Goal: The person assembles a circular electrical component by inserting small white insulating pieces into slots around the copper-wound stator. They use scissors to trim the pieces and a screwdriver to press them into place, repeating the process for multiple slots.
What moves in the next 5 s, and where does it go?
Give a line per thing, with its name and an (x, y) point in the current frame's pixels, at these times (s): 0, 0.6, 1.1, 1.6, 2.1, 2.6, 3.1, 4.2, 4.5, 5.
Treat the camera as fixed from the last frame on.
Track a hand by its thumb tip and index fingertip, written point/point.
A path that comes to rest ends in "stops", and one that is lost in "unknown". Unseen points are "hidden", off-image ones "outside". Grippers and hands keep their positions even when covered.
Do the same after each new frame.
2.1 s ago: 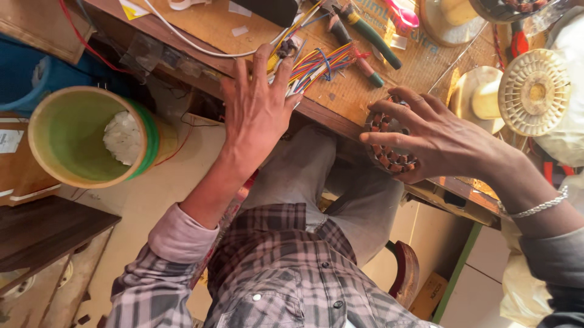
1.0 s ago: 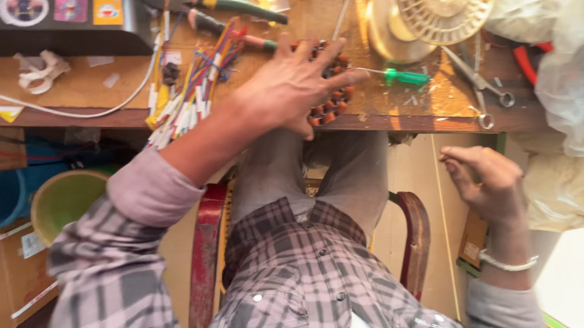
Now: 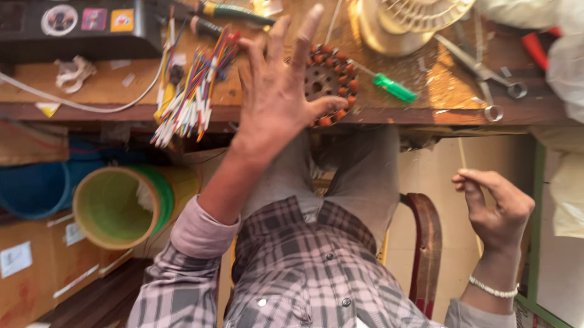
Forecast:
round copper-wound stator: (319, 85) (309, 85) (306, 80) (313, 78) (302, 77) (305, 77) (303, 74) (321, 69) (320, 70) (314, 67)
left hand: (346, 106)/(319, 6) (298, 131)/(288, 81) (312, 104)/(294, 61) (300, 71)/(295, 69) (295, 79)/(293, 71) (299, 83)/(292, 75) (323, 113)/(315, 108) (338, 103)/(339, 98) (349, 119)/(347, 100) (344, 105)/(339, 98)
right hand: (462, 174)/(463, 171) (346, 124)/(361, 82) (360, 100)/(361, 84) (338, 102)/(338, 87) (337, 81)/(340, 76) (341, 102)/(342, 88) (393, 98)/(392, 91) (376, 110)/(379, 114) (393, 113)/(393, 110) (378, 92)/(380, 93)

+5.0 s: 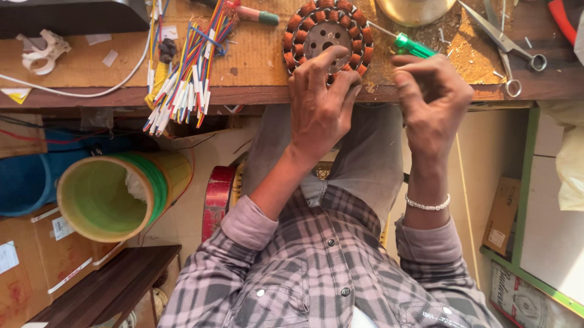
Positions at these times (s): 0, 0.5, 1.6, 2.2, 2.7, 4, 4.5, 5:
left hand: (358, 87)/(355, 79) (357, 91)/(356, 70) (357, 90)/(352, 70) (357, 90)/(353, 71) (356, 89)/(352, 65) (354, 89)/(351, 75) stops
right hand: (397, 72)/(400, 74) (367, 91)/(377, 85) (367, 89)/(372, 84) (365, 92)/(370, 83) (367, 88)/(372, 86) (362, 86)/(366, 79) (377, 124)/(379, 103) (372, 107)/(387, 92)

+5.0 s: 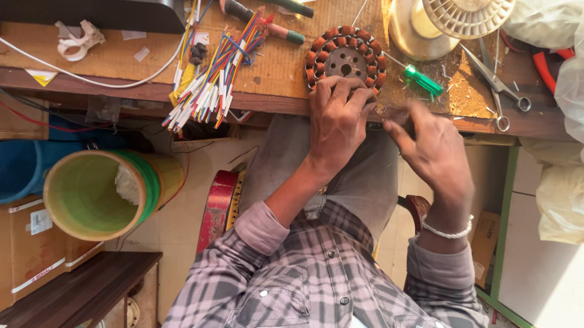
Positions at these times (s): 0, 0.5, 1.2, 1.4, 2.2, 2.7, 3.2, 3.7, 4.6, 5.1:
left hand: (371, 106)/(372, 92) (370, 104)/(368, 97) (371, 105)/(369, 98) (372, 104)/(369, 99) (369, 105)/(366, 98) (378, 104)/(375, 100) (365, 112)/(362, 105) (364, 114)/(363, 108) (355, 114)/(352, 111) (375, 107)/(372, 100)
right hand: (387, 123)/(402, 111) (390, 117)/(417, 65) (422, 105)/(420, 101) (422, 94)/(421, 80) (417, 117)/(414, 121) (440, 156)/(438, 157) (369, 113)/(374, 94) (366, 120)/(377, 109) (385, 118)/(395, 119) (429, 128)/(424, 131)

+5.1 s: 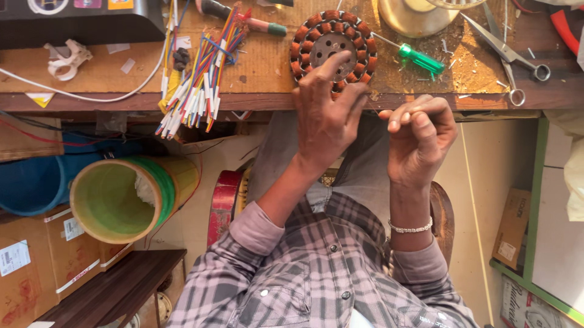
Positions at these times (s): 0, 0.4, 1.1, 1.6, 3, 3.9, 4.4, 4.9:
round copper-wound stator: (334, 54) (328, 52) (329, 52) (327, 49) (327, 55) (325, 50) (328, 48) (328, 43)
left hand: (363, 95)/(359, 88) (360, 95)/(360, 77) (356, 99)/(359, 76) (354, 97)/(358, 75) (357, 92)/(355, 84) (360, 90)/(357, 81) (365, 91)/(366, 79) (359, 89)/(361, 76)
right hand: (420, 113)/(416, 116) (401, 86)/(402, 88) (380, 93)/(382, 93) (375, 89)/(379, 87) (382, 99)/(384, 79) (359, 122)/(360, 115) (359, 120)/(365, 115) (375, 99)/(384, 74)

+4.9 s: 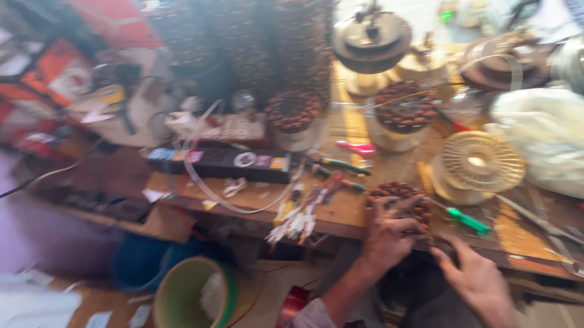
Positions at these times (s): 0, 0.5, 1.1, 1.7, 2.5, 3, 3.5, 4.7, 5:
round copper-wound stator: (398, 208) (400, 214) (405, 208) (403, 210) (403, 207) (401, 207) (394, 212) (417, 213) (421, 210)
left hand: (421, 241)/(421, 232) (420, 240)/(427, 235) (424, 240)/(423, 234) (421, 238)/(422, 232) (427, 242)/(428, 236) (426, 237)/(427, 232) (410, 233)/(417, 226) (408, 227)/(417, 215) (425, 232)/(435, 209)
right hand: (439, 257)/(447, 240) (436, 236)/(444, 215) (438, 257)/(450, 238) (436, 261)/(445, 247) (443, 240)/(447, 225) (430, 237)/(435, 229) (487, 283)/(485, 283) (477, 283)/(478, 280) (432, 247)/(435, 232)

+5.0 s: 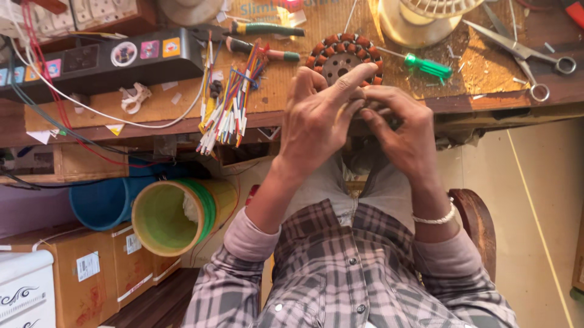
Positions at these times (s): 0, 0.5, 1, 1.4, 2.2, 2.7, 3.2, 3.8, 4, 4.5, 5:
round copper-wound stator: (344, 71) (341, 76) (356, 74) (342, 79) (337, 73) (335, 78) (332, 80) stops
left hand: (354, 101)/(359, 65) (342, 94)/(335, 70) (342, 99)/(334, 78) (359, 115)/(359, 105) (366, 116)/(360, 93) (364, 112)/(354, 99) (361, 112)/(352, 96) (360, 113)/(352, 101) (360, 113)/(352, 102) (360, 113)/(352, 103) (361, 112)/(355, 110)
right hand: (367, 114)/(369, 95) (374, 115)/(374, 115) (420, 113)/(417, 113) (402, 123)/(401, 120) (407, 124)/(406, 125) (392, 116)/(403, 116) (378, 113)/(385, 114) (380, 112)/(382, 108) (380, 109)/(386, 105) (383, 113)/(386, 107) (377, 112)/(377, 104)

